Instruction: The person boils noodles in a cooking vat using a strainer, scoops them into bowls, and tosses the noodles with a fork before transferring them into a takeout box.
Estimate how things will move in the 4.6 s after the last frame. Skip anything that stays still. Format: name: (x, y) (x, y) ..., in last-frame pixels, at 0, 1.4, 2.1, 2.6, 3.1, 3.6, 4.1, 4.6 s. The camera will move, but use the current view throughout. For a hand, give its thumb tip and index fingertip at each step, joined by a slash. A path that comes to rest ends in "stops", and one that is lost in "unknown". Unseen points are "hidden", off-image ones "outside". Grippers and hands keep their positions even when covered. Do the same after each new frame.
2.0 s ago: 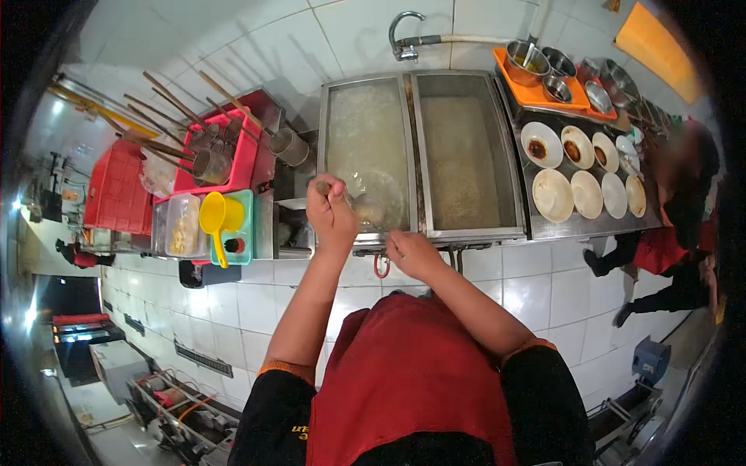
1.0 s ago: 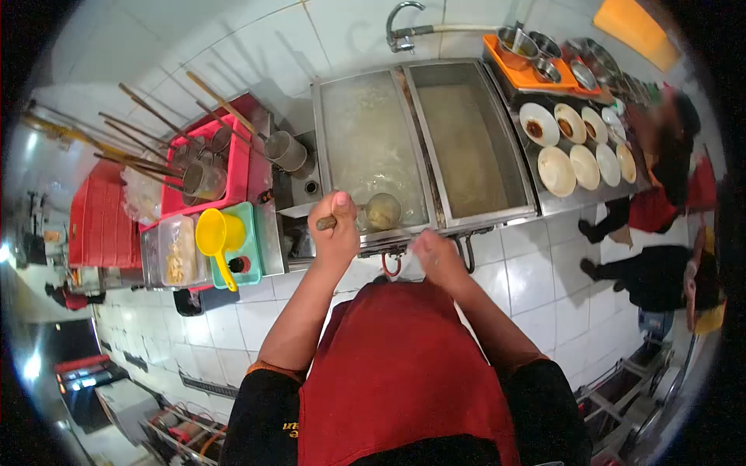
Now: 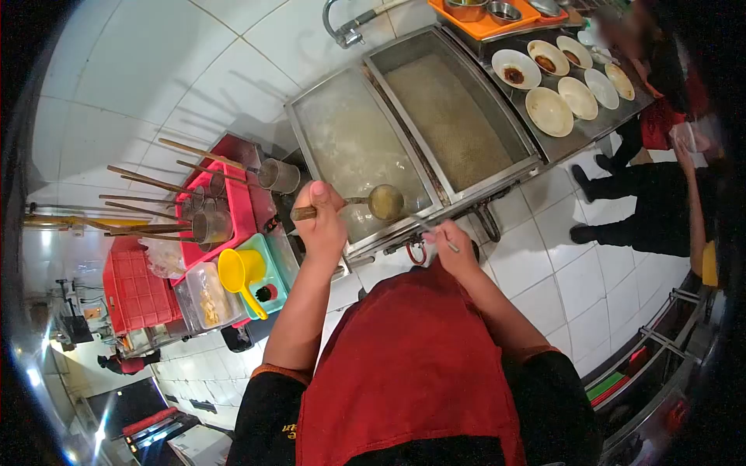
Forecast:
left hand: (315, 179)/(329, 203) (387, 275)/(389, 272) (378, 346)/(379, 340) (478, 315)/(477, 310) (422, 342)/(417, 344) (433, 330)/(429, 329) (415, 374)/(415, 371) (369, 365)/(371, 363)
right hand: (438, 226)/(436, 231) (442, 243)/(445, 241) (550, 297)/(553, 297) (564, 339)/(565, 341) (562, 335)/(567, 333) (562, 329)/(561, 335) (553, 336)/(557, 336) (505, 313)/(508, 310)

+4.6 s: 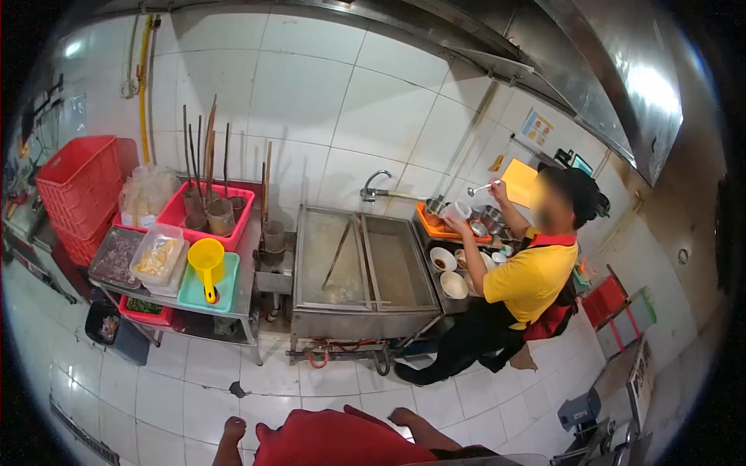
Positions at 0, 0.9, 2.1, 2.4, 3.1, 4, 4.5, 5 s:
left hand: (244, 424)/(244, 424) (232, 408)/(231, 408) (245, 411)/(245, 412) (244, 412)/(244, 413) (238, 419)/(238, 421) (244, 418)/(245, 417) stops
right hand: (388, 416)/(390, 416) (371, 464)/(375, 465) (366, 460)/(374, 459) (371, 463)/(371, 465) (359, 462)/(367, 462) (361, 461)/outside (361, 458)/(365, 464) (357, 463)/outside

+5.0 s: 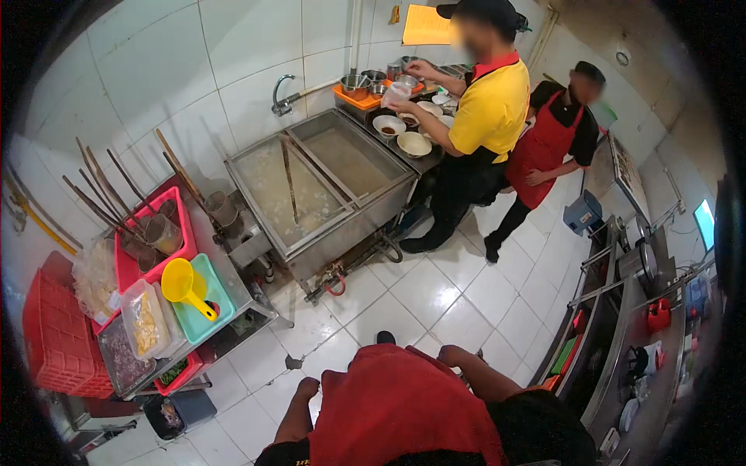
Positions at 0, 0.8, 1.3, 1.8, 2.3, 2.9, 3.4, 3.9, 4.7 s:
long-handled noodle strainer: (295, 219) (295, 219) (295, 219) (295, 219) (295, 219) (295, 219) (297, 215) (302, 200) (309, 189)
metal fork: hidden hidden hidden hidden hidden hidden hidden (354, 203) (357, 180)
left hand: (318, 386)/(317, 386) (317, 391)/(317, 388) (318, 389)/(317, 385) (321, 381)/(320, 382) (297, 255)/(298, 266) (288, 127)/(264, 132) (280, 126)/(286, 141) (288, 116)/(291, 131) (320, 115)/(324, 137)
right hand: (435, 358)/(443, 358) (429, 352)/(436, 351) (432, 356)/(440, 356) (435, 358)/(443, 357) (462, 349)/(462, 345) (479, 305)/(480, 306) (412, 229)/(403, 223) (344, 204)/(338, 202) (355, 178)/(354, 180)

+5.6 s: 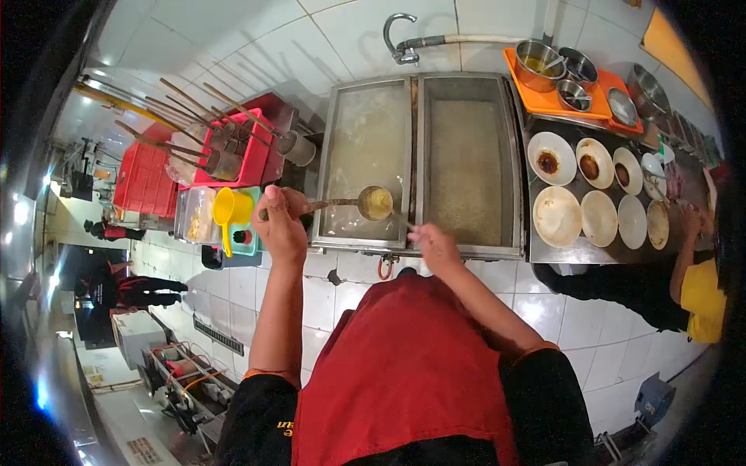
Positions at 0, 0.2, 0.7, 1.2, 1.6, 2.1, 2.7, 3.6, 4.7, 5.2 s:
long-handled noodle strainer: (359, 202) (360, 202) (365, 196) (369, 160) (379, 153) (379, 141) stops
metal fork: (404, 221) (402, 215) (394, 224) hidden hidden hidden hidden (388, 187) stops
yellow plastic dipper: (230, 209) (230, 209) (230, 209) (230, 209) (230, 209) (230, 209) (229, 210) (300, 132) (368, 98) (353, 94)
left hand: (266, 185)/(283, 211) (273, 182)/(286, 210) (289, 131)/(303, 164) (301, 64)/(301, 89) (349, 56)/(353, 72) (381, 197)/(380, 188) (227, 237)/(218, 239) (283, 179)/(282, 183) (376, 124)/(376, 117) (340, 117)/(342, 119)
right hand: (421, 232)/(416, 230) (417, 233)/(415, 232) (397, 234)/(402, 228) (456, 259)/(473, 225) (514, 300)/(522, 290) (478, 304)/(481, 293) (374, 293)/(376, 284) (407, 309)/(415, 301) (492, 361)/(491, 362) (494, 361)/(494, 362)

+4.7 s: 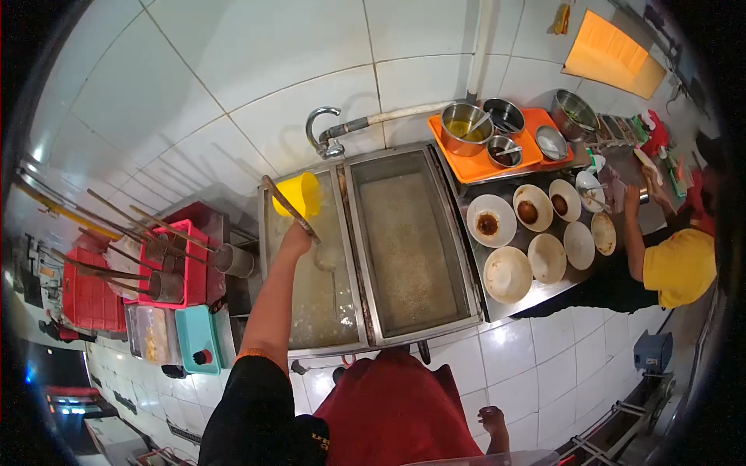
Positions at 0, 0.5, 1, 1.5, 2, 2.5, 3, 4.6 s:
yellow plastic dipper: (296, 196) (279, 201) (240, 275) (241, 278) (210, 267) (193, 283) (155, 347) (182, 328)
left hand: (310, 228)/(308, 219) (275, 233)/(277, 234) (226, 313)/(229, 312) (234, 311)/(236, 315) (212, 314)/(215, 325) (178, 321)/(186, 332) (161, 377)/(167, 382) (330, 462)/(328, 462)
right hand: (480, 408)/(480, 409) (482, 407)/(483, 407) (464, 401)/(467, 396) (437, 424)/(444, 423) (430, 437)/(439, 436) (352, 421)/(363, 411) (356, 408)/(364, 398) (481, 439)/(483, 439)

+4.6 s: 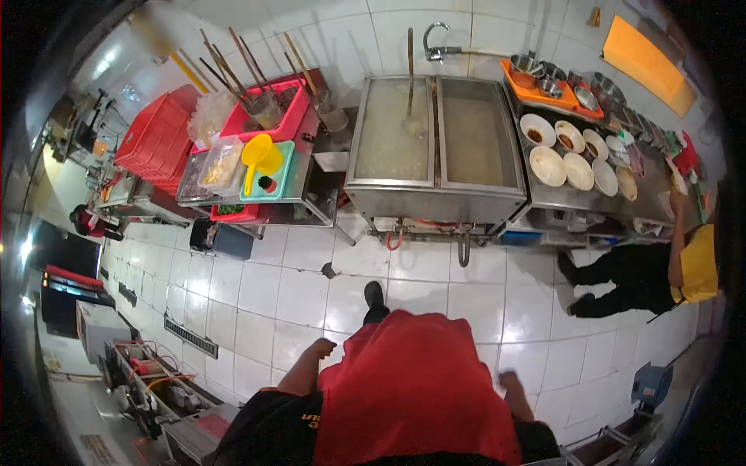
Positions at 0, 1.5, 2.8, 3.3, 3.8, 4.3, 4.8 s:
yellow plastic dipper: (260, 155) (260, 153) (244, 156) (239, 157) (238, 152) (239, 147) (255, 144)
small red cup with dark top: (267, 184) (264, 183) (298, 149) (298, 149) (298, 149) (298, 149) hidden
left hand: (339, 345)/(336, 348) (246, 180)/(243, 181) (235, 184)/(232, 184) (227, 187)/(225, 185) (222, 186)/(219, 184) (217, 183)/(217, 180) (226, 180)/(224, 178)
right hand: (496, 371)/(497, 373) (259, 183)/(262, 168) (279, 186)/(290, 183) (282, 192)/(289, 188) (282, 195)/(290, 190) (284, 197)/(292, 194) (294, 189)/(301, 185)

